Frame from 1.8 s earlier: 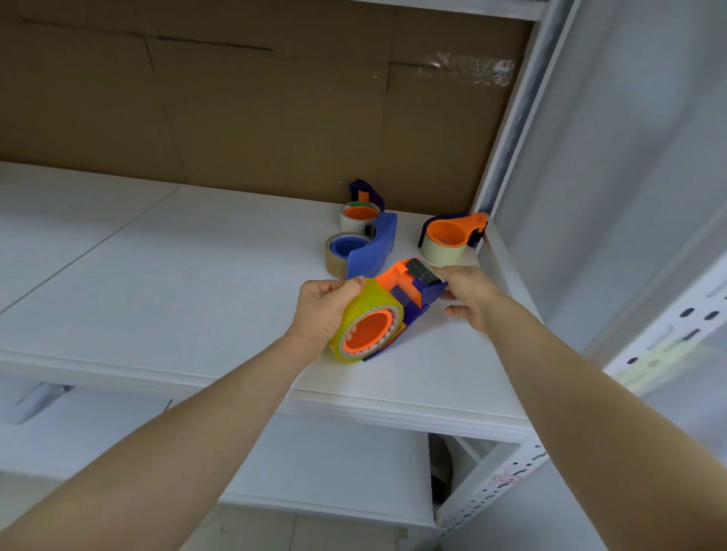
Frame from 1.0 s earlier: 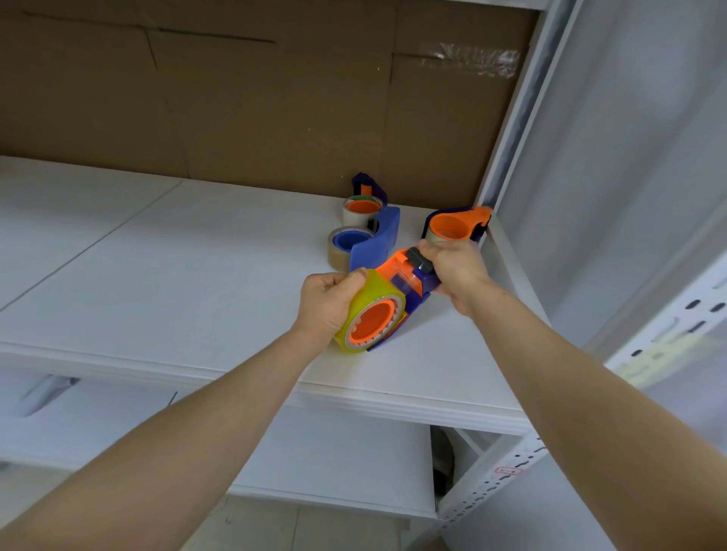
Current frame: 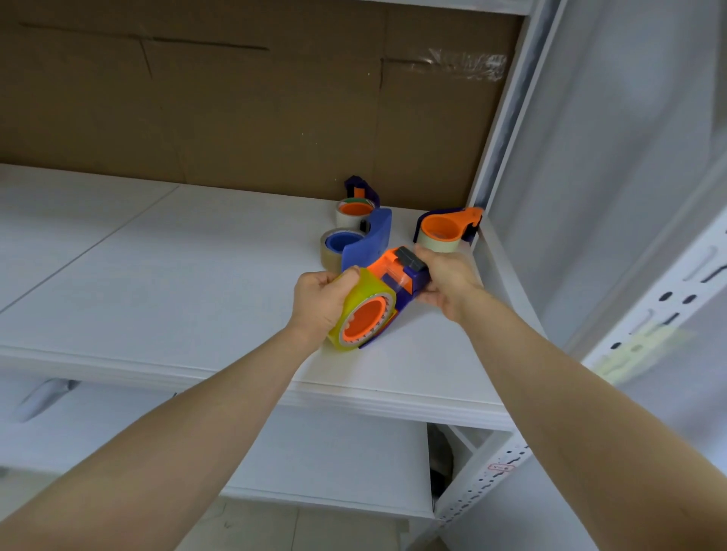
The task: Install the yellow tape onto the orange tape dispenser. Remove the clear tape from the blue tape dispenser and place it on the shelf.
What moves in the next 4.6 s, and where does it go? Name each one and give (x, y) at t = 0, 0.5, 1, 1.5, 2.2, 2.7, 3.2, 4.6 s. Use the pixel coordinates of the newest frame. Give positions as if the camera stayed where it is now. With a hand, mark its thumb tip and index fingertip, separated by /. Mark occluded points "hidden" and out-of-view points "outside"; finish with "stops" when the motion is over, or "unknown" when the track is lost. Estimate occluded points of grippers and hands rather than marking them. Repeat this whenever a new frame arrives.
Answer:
orange and navy tape dispenser with yellow tape: (375, 300) (375, 299) (344, 264) (281, 263) outside outside outside outside
left hand: (356, 260)/(358, 281) (354, 261)/(357, 282) (299, 244)/(316, 256) (266, 279)/(258, 283) outside outside outside outside
right hand: (411, 244)/(413, 252) (420, 258)/(413, 259) (340, 274)/(350, 265) (293, 264)/(299, 260) outside outside outside outside

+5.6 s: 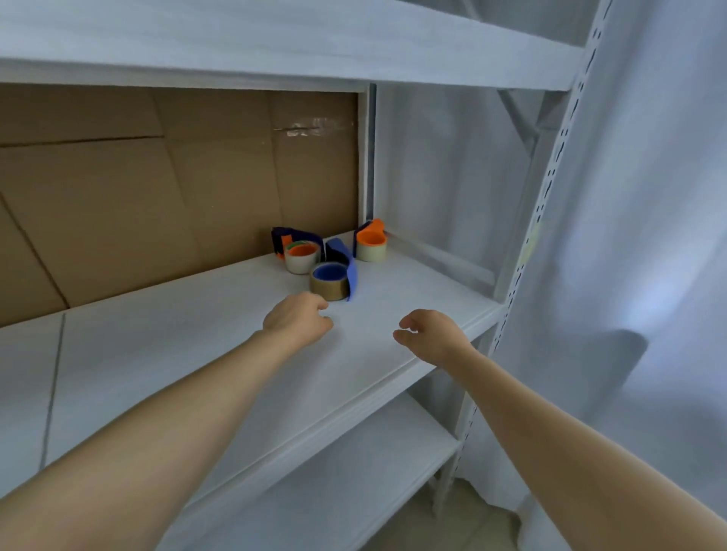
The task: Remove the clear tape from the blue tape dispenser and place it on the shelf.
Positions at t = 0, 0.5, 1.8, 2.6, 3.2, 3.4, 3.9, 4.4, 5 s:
blue tape dispenser: (342, 270) (340, 266) (427, 279) (436, 285) (419, 295) (424, 290) (425, 291) hidden hidden
clear brownish tape roll: (329, 282) (324, 272) (411, 297) (402, 298) (394, 266) (393, 255) (332, 279) outside outside
left hand: (326, 315)/(323, 296) (364, 284)/(341, 276) (436, 306)/(421, 303) (432, 313)/(369, 276) (422, 312)/(360, 286) (422, 316)/(358, 277) (335, 324)/(290, 292) outside unknown
right hand: (395, 330)/(400, 322) (398, 280)/(396, 277) (429, 273)/(423, 274) (426, 308)/(391, 277) (409, 272)/(386, 242) (412, 266)/(388, 225) (364, 296)/(333, 239) outside outside

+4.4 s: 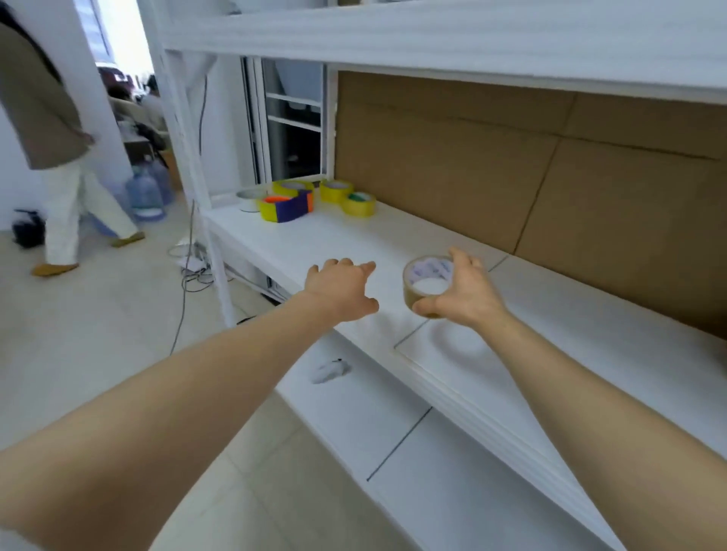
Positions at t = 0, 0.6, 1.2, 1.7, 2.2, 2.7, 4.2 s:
clear brownish tape roll: (429, 285) (305, 221) (309, 208) (314, 199) (313, 178) (265, 164) (257, 195)
left hand: (375, 296)/(373, 254) (268, 227)/(268, 200) (275, 191)/(271, 188) (284, 179)/(279, 178) (284, 177)/(287, 180) (254, 181)/(252, 179) (255, 199)/(272, 192)
right hand: (414, 303)/(450, 243) (293, 231)/(317, 211) (297, 211)/(322, 200) (301, 202)/(329, 197) (300, 184)/(311, 185) (257, 169)/(267, 168) (251, 185)/(266, 195)

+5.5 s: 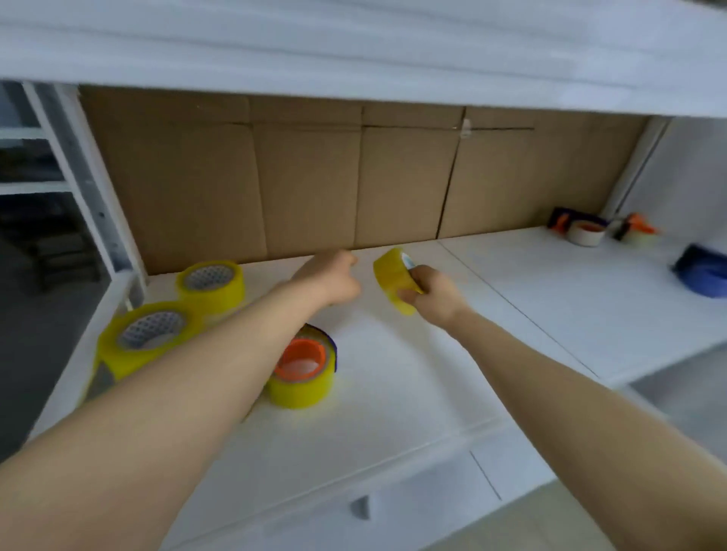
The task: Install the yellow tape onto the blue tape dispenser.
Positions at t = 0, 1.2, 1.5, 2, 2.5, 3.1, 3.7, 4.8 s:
yellow tape roll with green core: (399, 281) outside outside outside outside outside outside outside
left hand: (351, 285)/(352, 252) outside outside outside outside/(710, 227) outside outside (719, 264)/(707, 261)
right hand: (400, 290)/(405, 284) outside outside outside outside outside outside outside

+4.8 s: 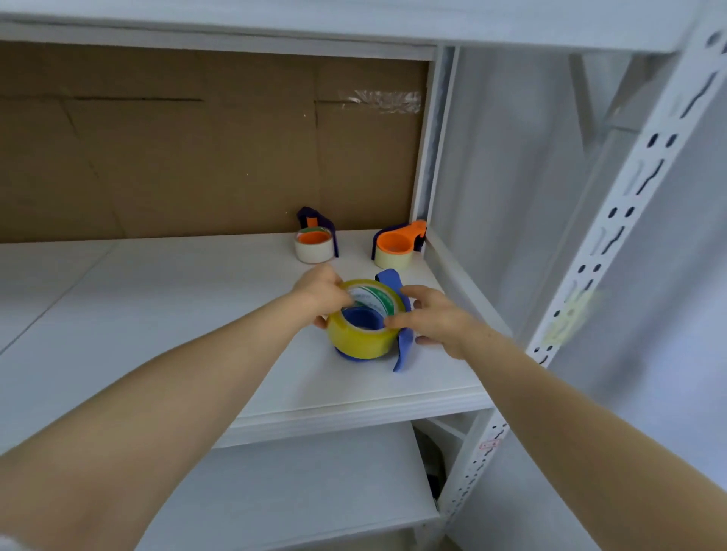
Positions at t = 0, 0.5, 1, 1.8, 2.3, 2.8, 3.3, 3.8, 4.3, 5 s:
blue tape dispenser: (390, 318) (389, 318) (384, 314) (374, 314) (353, 316) stops
yellow tape roll with green core: (366, 319) (366, 333) (369, 330) (357, 306) (357, 316) (358, 315) (357, 315) (355, 315) (353, 315) (346, 316)
left hand: (352, 302)/(345, 296) (361, 296)/(353, 313) (358, 312)/(348, 320) (357, 268)/(370, 283) (365, 308)/(368, 298) (364, 300)/(370, 296) (357, 290)/(365, 296) (363, 314)/(367, 299) (354, 318)/(363, 306) (358, 305)/(360, 302)
right hand: (381, 317)/(398, 288) (394, 323)/(396, 287) (373, 327)/(390, 313) (374, 311)/(367, 307) (365, 284)/(359, 297) (364, 298)/(363, 297) (357, 311)/(358, 301) (359, 333)/(358, 304) (353, 334)/(356, 307) (344, 336)/(352, 307)

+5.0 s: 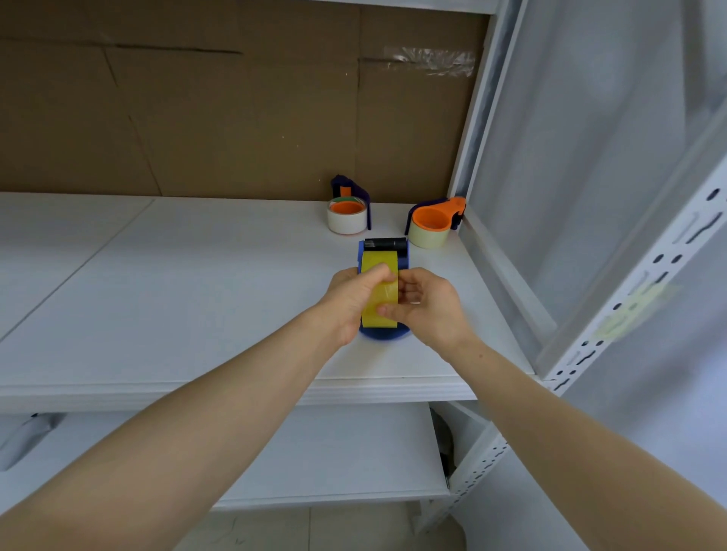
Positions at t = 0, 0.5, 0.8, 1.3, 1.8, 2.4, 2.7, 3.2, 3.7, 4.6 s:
blue tape dispenser: (384, 289) (383, 287) (381, 288) (380, 288) (383, 288) (379, 286) (382, 284) (373, 281) stops
yellow tape roll with green core: (379, 290) (379, 291) (383, 290) (389, 289) (391, 290) (391, 287) (396, 287) (393, 283) stops
left hand: (394, 280)/(395, 277) (397, 294)/(398, 279) (388, 309)/(401, 284) (403, 299)/(402, 274) (410, 299)/(408, 276) (411, 295)/(407, 272) (415, 297)/(408, 272) stops
right hand: (377, 310)/(386, 281) (376, 320)/(388, 289) (381, 317)/(388, 282) (404, 282)/(404, 269) (412, 276)/(410, 275) (417, 276)/(411, 274) (399, 267)/(419, 268) (389, 273)/(392, 276) (394, 279)/(393, 274) (397, 281)/(394, 271)

